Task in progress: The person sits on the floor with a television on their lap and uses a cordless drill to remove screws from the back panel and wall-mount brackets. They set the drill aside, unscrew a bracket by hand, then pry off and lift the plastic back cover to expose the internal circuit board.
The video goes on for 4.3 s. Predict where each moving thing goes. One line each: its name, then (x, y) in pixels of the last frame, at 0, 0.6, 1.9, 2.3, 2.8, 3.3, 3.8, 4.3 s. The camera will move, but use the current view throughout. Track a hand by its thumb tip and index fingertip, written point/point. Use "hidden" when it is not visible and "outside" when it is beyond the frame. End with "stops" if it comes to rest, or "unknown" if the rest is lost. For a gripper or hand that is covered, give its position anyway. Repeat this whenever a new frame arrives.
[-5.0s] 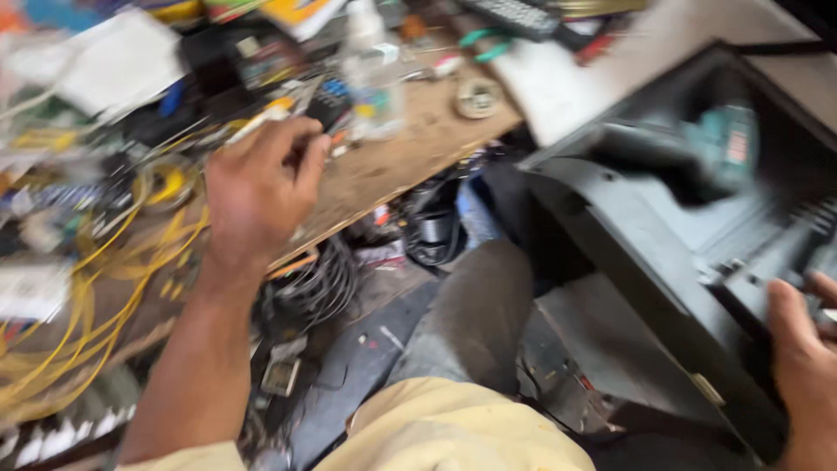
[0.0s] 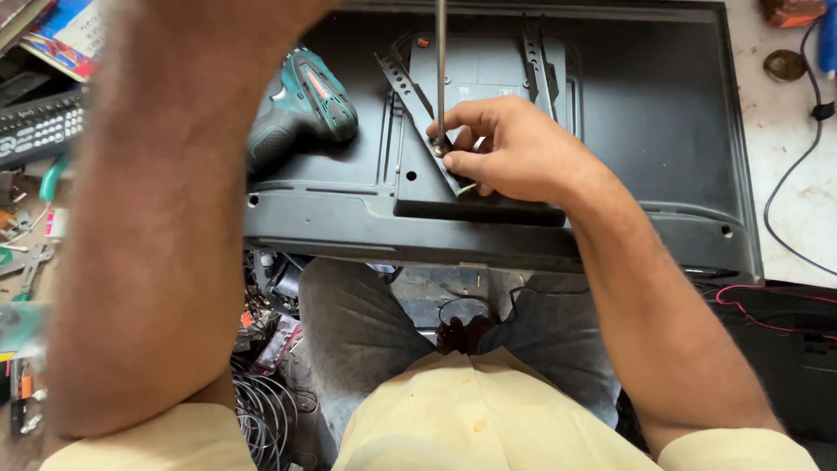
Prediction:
long red-handled screwdriver: hidden (439, 70) hidden (285, 52) (366, 94) stops
black metal wall-mount bracket: (421, 120) (433, 133) (449, 156) (436, 101) (462, 114) (474, 148) stops
small silver bracket screw: hidden (445, 150) hidden hidden (466, 153) (418, 134) hidden hidden
right hand: (450, 160)/(433, 140) (449, 157)/(438, 118) (452, 142)/(446, 134) (466, 135)/(456, 126) (493, 145)/(487, 138) (427, 137)/(421, 131) (321, 252)/(322, 227) (429, 314)/(423, 294)

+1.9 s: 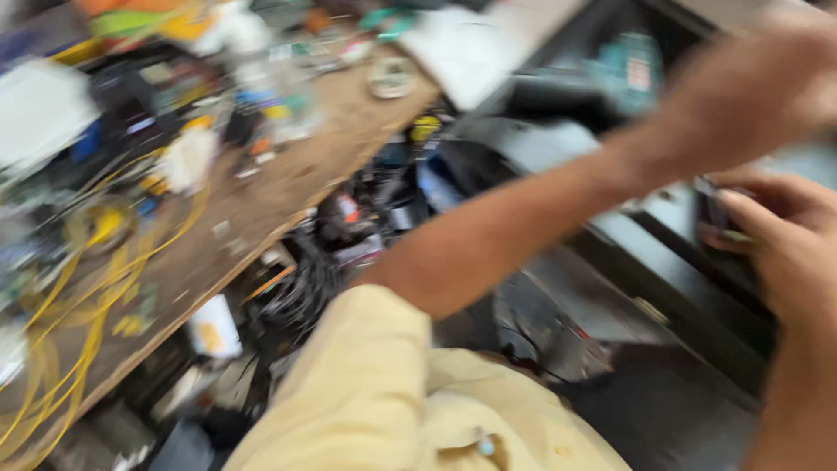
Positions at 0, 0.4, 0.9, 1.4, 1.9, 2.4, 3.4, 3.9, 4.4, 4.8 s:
long red-handled screwdriver: hidden (631, 32) (681, 105) stops
black metal wall-mount bracket: (709, 209) (792, 153) (790, 181) (771, 217) stops
black smartphone: (131, 111) (131, 111) (131, 111) (131, 111) (131, 111) (131, 111) (131, 111) (146, 82) (306, 168) (462, 252)
small silver bracket screw: hidden hidden (749, 216) (765, 168) hidden hidden hidden hidden hidden hidden
right hand: (724, 199)/(718, 189) (790, 200)/(780, 186) (795, 227)/(787, 218) (779, 176)/(784, 167) (607, 203)/(633, 184) (634, 320)/(643, 300) (644, 414)/(633, 379) (599, 449)/(588, 412) (613, 470)/(613, 430) outside/(584, 447)

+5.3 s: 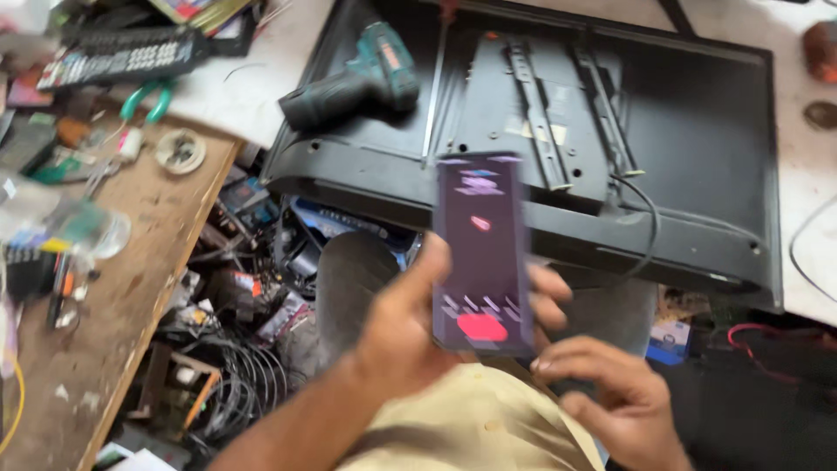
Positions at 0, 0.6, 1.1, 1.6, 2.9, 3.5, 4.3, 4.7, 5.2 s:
teal and black cordless drill: (369, 81) (369, 81) (369, 81) (369, 81) (545, 9) (626, 74) (629, 84) (634, 76) (624, 79)
black metal wall-mount bracket: (536, 115) (536, 115) (601, 87) (814, 192) outside stops
black metal wall-mount bracket: (604, 107) (604, 107) (624, 83) outside outside stops
left hand: (431, 242)/(518, 255) outside (517, 178)/(519, 186) (538, 146)/(532, 130) (546, 65)/(562, 24) (641, 112)/(616, 61) (631, 127)/(629, 50) (637, 122)/(636, 39) (624, 119)/(618, 33)
right hand: (560, 397)/(554, 363) (546, 177)/(612, 142) (590, 140)/(624, 118) (794, 233)/(832, 221) (629, 128)/(626, 91) (618, 151)/(605, 124) (629, 148)/(614, 118) stops

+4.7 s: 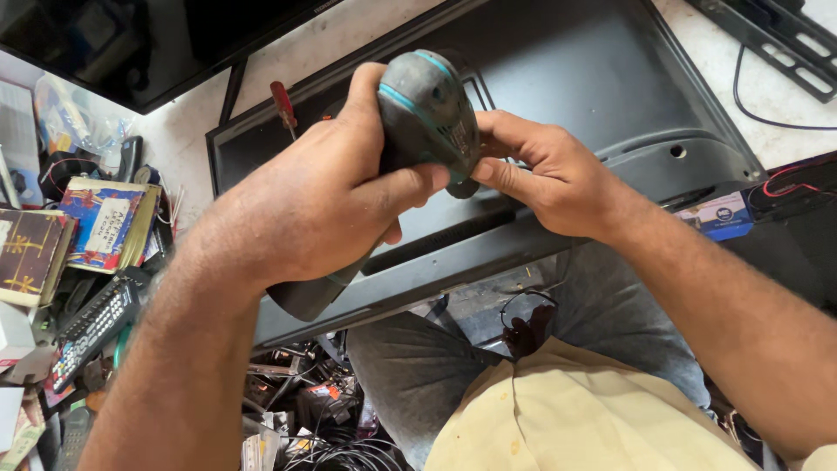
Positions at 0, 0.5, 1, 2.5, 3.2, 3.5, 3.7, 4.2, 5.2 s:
teal and black cordless drill: (418, 124) (418, 123) (415, 122) (419, 128) (418, 129) (419, 129) (420, 129) (415, 130) (407, 147)
left hand: (437, 180)/(396, 91) (431, 177)/(383, 89) (435, 173)/(401, 93) (442, 192)/(395, 109) (440, 193)/(391, 109) (440, 193)/(391, 106) (438, 195)/(389, 103) (437, 193)/(399, 102) (428, 205)/(385, 119)

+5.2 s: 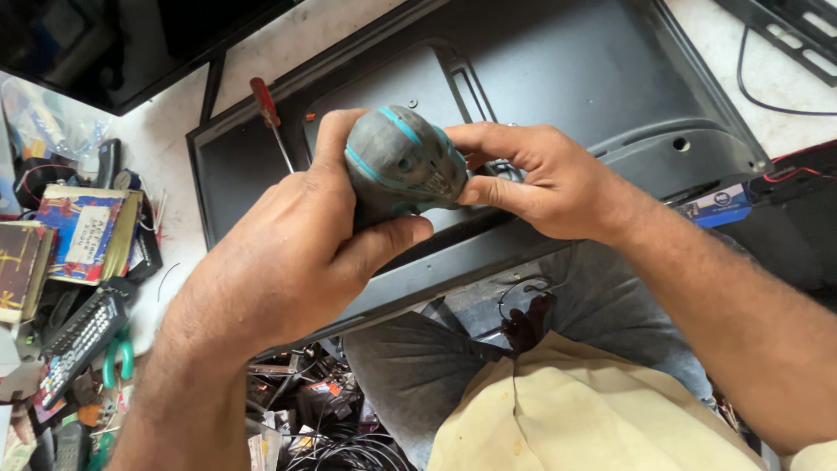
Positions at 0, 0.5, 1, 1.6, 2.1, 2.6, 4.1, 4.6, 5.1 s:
teal and black cordless drill: (395, 164) (403, 137) (410, 148) (411, 150) (404, 163) (269, 201) hidden hidden hidden
left hand: (421, 226)/(369, 131) (431, 201)/(383, 103) (432, 214)/(381, 109) (430, 215)/(379, 113) (424, 225)/(375, 139) (322, 278)/(263, 166) outside outside outside
right hand: (462, 194)/(430, 146) (468, 195)/(438, 146) (496, 163)/(458, 152) (494, 164)/(460, 157) (482, 173)/(458, 159) (450, 210)/(430, 192) unknown

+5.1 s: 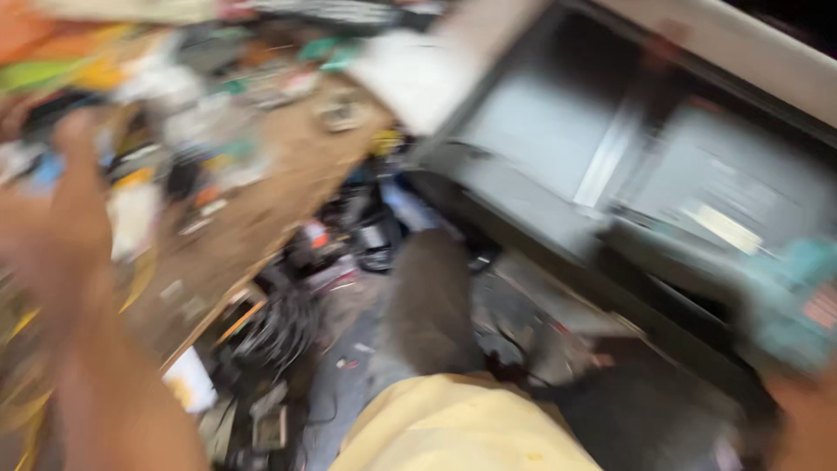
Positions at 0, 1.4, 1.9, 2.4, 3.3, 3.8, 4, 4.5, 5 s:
teal and black cordless drill: hidden (740, 69) (738, 61) (730, 58) (734, 73) (739, 73) (743, 71) (734, 64) (778, 41)
left hand: (132, 148)/(54, 109) outside/(791, 72) (828, 44)/(771, 60) outside/(789, 58) (830, 62)/(768, 78) (836, 58)/(781, 72) (836, 54)/(784, 68) (835, 40)/(778, 60) outside/(822, 28)

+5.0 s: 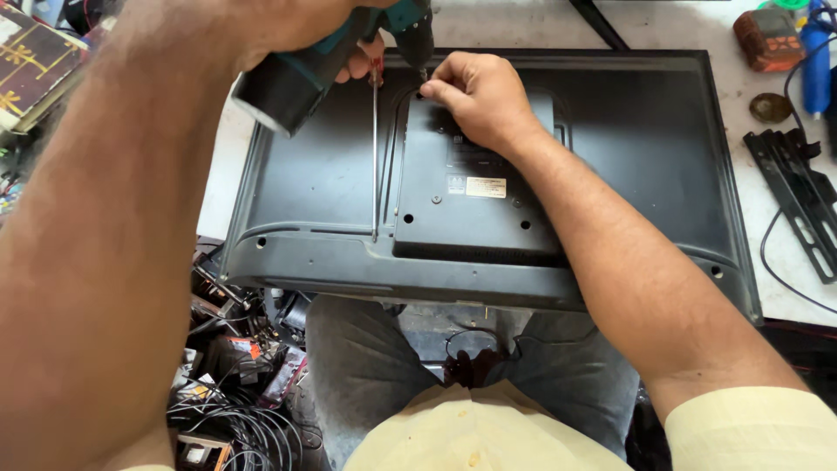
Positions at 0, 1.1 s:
teal and black cordless drill: (347, 46) (379, 158)
left hand: outside/(375, 17) (394, 203)/(332, 111)
right hand: (426, 83)/(434, 83) (437, 170)/(452, 221)

